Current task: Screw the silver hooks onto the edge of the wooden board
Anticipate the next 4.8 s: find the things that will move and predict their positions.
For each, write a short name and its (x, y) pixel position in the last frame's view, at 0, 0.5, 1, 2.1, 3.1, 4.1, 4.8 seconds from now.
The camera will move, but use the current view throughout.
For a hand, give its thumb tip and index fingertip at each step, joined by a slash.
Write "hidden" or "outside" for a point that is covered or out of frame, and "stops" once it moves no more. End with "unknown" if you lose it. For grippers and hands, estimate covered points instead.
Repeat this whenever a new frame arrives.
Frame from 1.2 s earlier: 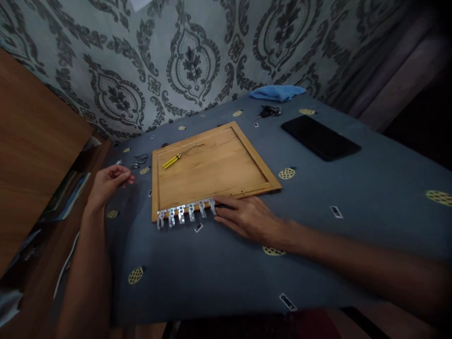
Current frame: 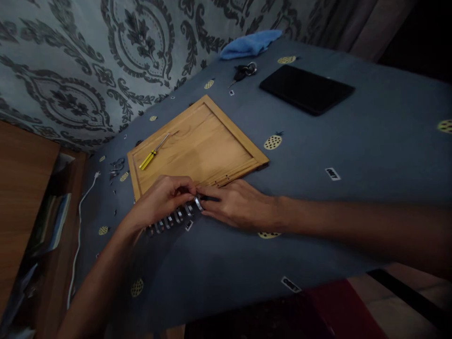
yellow and black screwdriver: (153, 154) (153, 154) (153, 154) (153, 154) (153, 154) (140, 178) (163, 181)
left hand: (193, 196)/(194, 198) (198, 196)/(197, 197) (200, 198)/(197, 197) (199, 195)/(194, 196) (147, 171)/(141, 168) (113, 160)/(110, 160) (149, 166)/(144, 164)

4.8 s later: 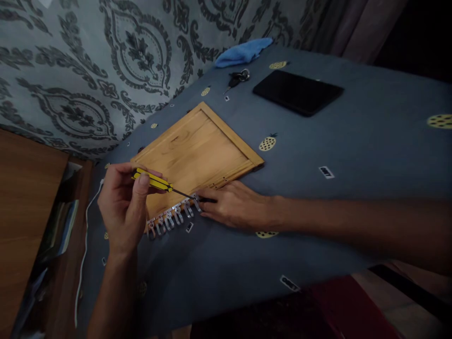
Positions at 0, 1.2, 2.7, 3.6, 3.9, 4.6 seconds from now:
left hand: (148, 171)/(143, 170) (152, 173)/(148, 169) (171, 186)/(163, 164) (172, 184)/(159, 164) (173, 184)/(159, 164) (173, 186)/(166, 163)

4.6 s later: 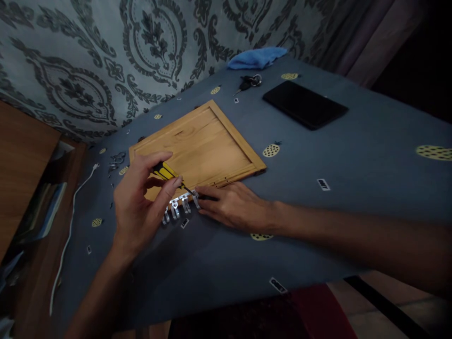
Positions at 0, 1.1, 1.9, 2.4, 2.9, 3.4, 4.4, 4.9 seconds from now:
left hand: (178, 179)/(176, 154) (178, 175)/(172, 156) (178, 178)/(173, 164) (179, 179)/(175, 164) (179, 180)/(175, 153) (179, 177)/(162, 153) (186, 178)/(178, 177) (184, 178)/(174, 174)

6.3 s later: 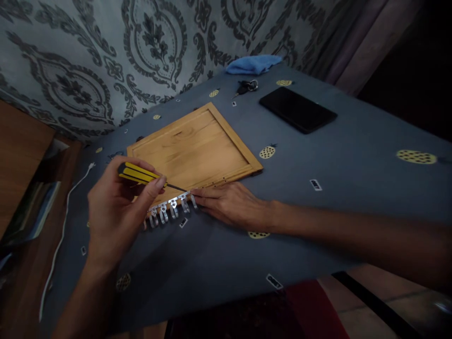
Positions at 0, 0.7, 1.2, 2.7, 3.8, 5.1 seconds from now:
yellow and black screwdriver: (152, 179) (165, 179) (165, 177) (166, 175) (170, 179) (168, 174)
left hand: (169, 175)/(155, 171) (181, 179)/(164, 165) (178, 178)/(159, 155) (179, 176)/(161, 156) (183, 176)/(173, 172) (178, 174)/(165, 157)

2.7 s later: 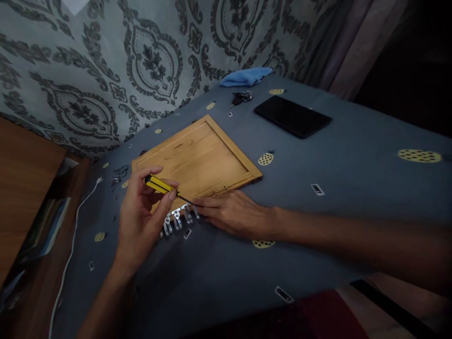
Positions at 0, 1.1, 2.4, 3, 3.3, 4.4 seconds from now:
left hand: (179, 189)/(162, 171) (183, 189)/(174, 186) (178, 188)/(166, 172) (180, 188)/(171, 184) (178, 187)/(167, 177) (180, 188)/(165, 174)

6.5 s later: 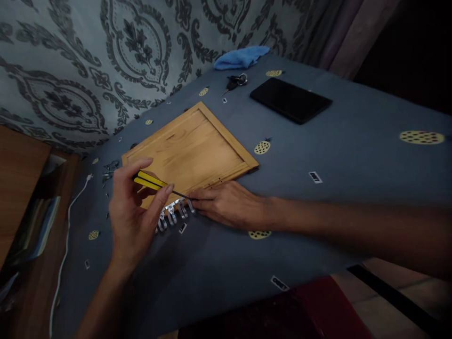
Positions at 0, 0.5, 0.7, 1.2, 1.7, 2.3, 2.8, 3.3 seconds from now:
left hand: (171, 183)/(151, 162) (172, 182)/(150, 161) (169, 181)/(149, 159) (169, 181)/(147, 161) (167, 180)/(146, 162) (170, 185)/(154, 159) (175, 187)/(161, 158) (170, 186)/(152, 157)

